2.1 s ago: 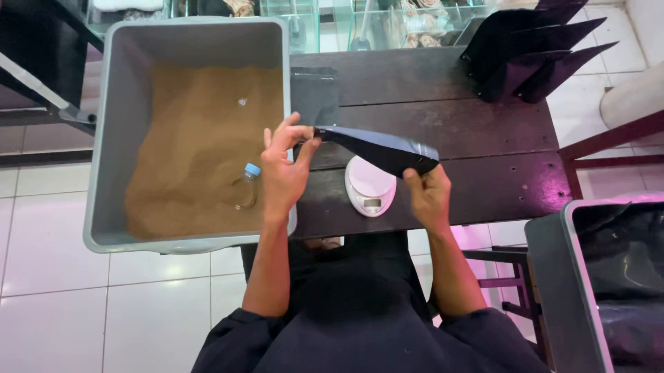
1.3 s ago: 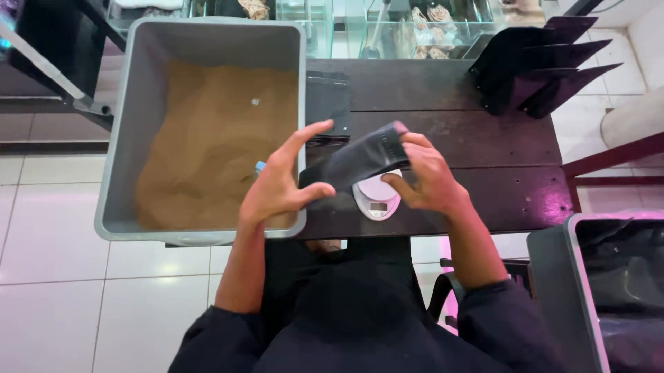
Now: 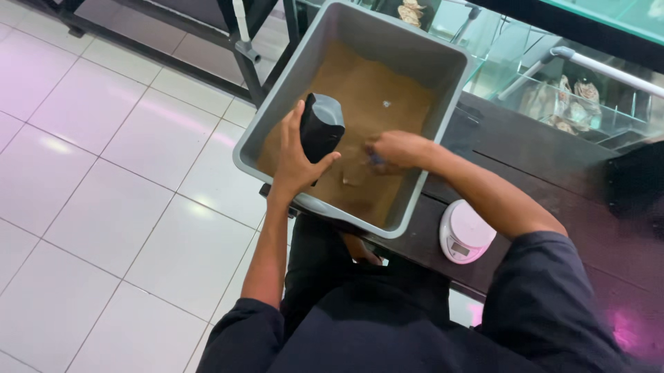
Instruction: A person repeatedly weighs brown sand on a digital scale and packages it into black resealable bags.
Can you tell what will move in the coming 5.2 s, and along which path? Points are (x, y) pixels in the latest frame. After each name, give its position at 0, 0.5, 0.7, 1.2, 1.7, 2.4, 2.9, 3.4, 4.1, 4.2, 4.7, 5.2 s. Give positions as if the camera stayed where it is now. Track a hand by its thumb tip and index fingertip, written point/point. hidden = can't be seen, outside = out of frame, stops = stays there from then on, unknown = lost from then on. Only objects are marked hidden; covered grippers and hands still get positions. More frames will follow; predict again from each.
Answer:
clear bottle scoop with blue cap: (360, 169) (381, 101) (356, 116) (374, 124) (371, 150) (367, 78) (355, 153) (383, 98) (373, 122) (364, 148) (383, 134) (350, 104)
left hand: (341, 154)/(300, 101) (346, 165)/(315, 106) (346, 165)/(317, 104) (342, 157)/(308, 102) (346, 159)/(310, 104) (344, 160)/(314, 107) (344, 158)/(308, 103) stops
right hand: (378, 169)/(379, 158) (402, 115)/(402, 88) (377, 120)/(370, 105) (387, 116)/(389, 116) (379, 156)/(374, 141) (388, 86)/(374, 66) (360, 157)/(358, 153) (395, 109)/(388, 85) (393, 119)/(387, 113) (385, 161)/(382, 162) (393, 139)/(384, 122) (375, 109)/(358, 92)

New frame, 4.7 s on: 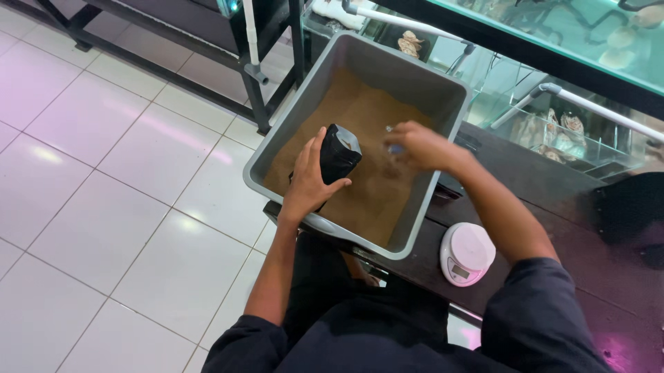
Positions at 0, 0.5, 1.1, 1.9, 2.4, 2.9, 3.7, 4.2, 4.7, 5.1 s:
clear bottle scoop with blue cap: (388, 157) (360, 128) (358, 183) (379, 115) (374, 127) (365, 180) (370, 112) (360, 192) (395, 127) (370, 118)
right hand: (397, 163)/(389, 146) (383, 134)/(368, 118) (364, 197)/(362, 194) (394, 127)/(387, 100) (390, 128)/(384, 118) (365, 196)/(365, 184) (388, 126)/(379, 100) (364, 207)/(367, 200) (404, 136)/(399, 114) (387, 129)/(379, 101)

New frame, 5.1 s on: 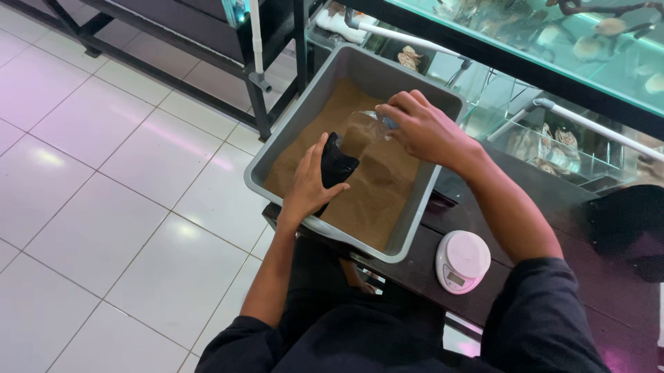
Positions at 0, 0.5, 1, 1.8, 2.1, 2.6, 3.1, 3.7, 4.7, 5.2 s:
clear bottle scoop with blue cap: (369, 126) (370, 173) (381, 166) (382, 112) (364, 183) (388, 130) (367, 117) (362, 192) (375, 115) (364, 194)
right hand: (386, 137)/(379, 111) (384, 175)/(383, 170) (391, 174)/(382, 154) (395, 121)/(390, 104) (366, 196)/(361, 185) (398, 139)/(391, 119) (390, 126)/(376, 108) (364, 208)/(371, 195) (392, 127)/(384, 105) (365, 211)/(371, 197)

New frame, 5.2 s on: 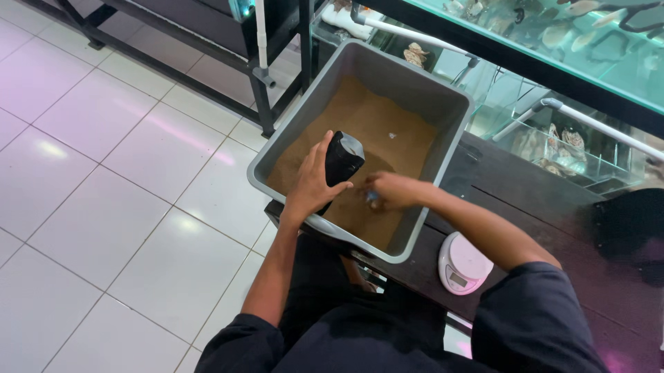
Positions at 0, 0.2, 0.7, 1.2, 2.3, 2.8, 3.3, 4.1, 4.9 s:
clear bottle scoop with blue cap: (367, 194) (387, 166) (372, 126) (380, 156) (372, 122) (369, 177) (397, 149) (379, 139) (395, 126)
right hand: (368, 212)/(374, 197) (388, 174)/(384, 157) (394, 134)/(381, 112) (399, 155)/(390, 151) (392, 133)/(381, 110) (379, 185)/(378, 185) (404, 156)/(397, 138) (400, 143)/(393, 132) (405, 139)/(398, 117)

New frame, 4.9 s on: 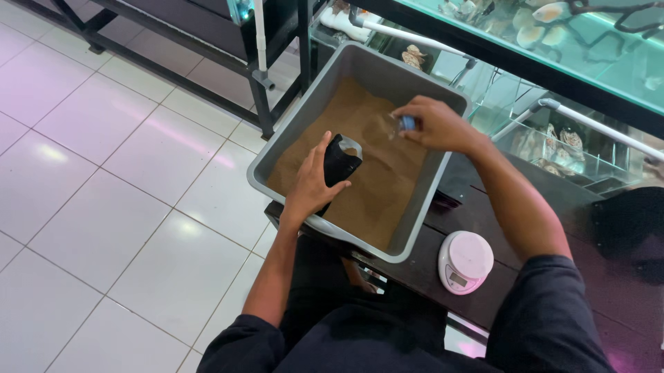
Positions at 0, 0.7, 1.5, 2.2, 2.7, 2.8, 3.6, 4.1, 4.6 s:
black resealable pouch: (339, 166) (337, 167) (342, 151) (377, 148) (462, 171) (480, 179) (553, 287) (541, 301) (536, 302)
clear bottle scoop with blue cap: (392, 125) (379, 174) stops
left hand: (351, 182)/(329, 127) (350, 183)/(327, 129) (318, 153)/(310, 131) (356, 154)/(358, 152) (435, 156)/(437, 152) (450, 167)/(453, 164) (539, 261)/(543, 262) (523, 281)/(526, 266) (534, 299)/(536, 280)
right hand: (402, 138)/(395, 115) (381, 177)/(381, 151) (364, 141)/(365, 142) (394, 139)/(386, 126) (501, 167)/(479, 179) (520, 180)/(500, 192) (590, 310)/(565, 306) (583, 340)/(581, 312) (526, 319)/(528, 315)

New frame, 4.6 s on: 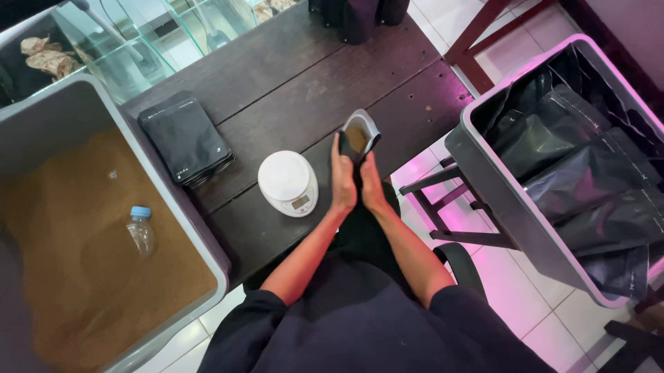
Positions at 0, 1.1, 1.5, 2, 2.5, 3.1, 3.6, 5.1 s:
black resealable pouch: (358, 140) (291, 143) (279, 155) (282, 157) (282, 157) (242, 153) (173, 179) (186, 164)
left hand: (345, 154)/(335, 134) (262, 159)/(266, 147) (255, 176)/(251, 161) (235, 191)/(233, 178) (250, 188)/(240, 175) (233, 174)/(231, 173) (188, 200)/(155, 191) (198, 193)/(172, 186)
right hand: (365, 160)/(368, 148) (314, 145)/(308, 154) (304, 150)/(289, 146) (313, 156)/(307, 144) (305, 165)/(304, 149) (274, 191)/(280, 152) (202, 212)/(201, 159) (229, 192)/(229, 148)

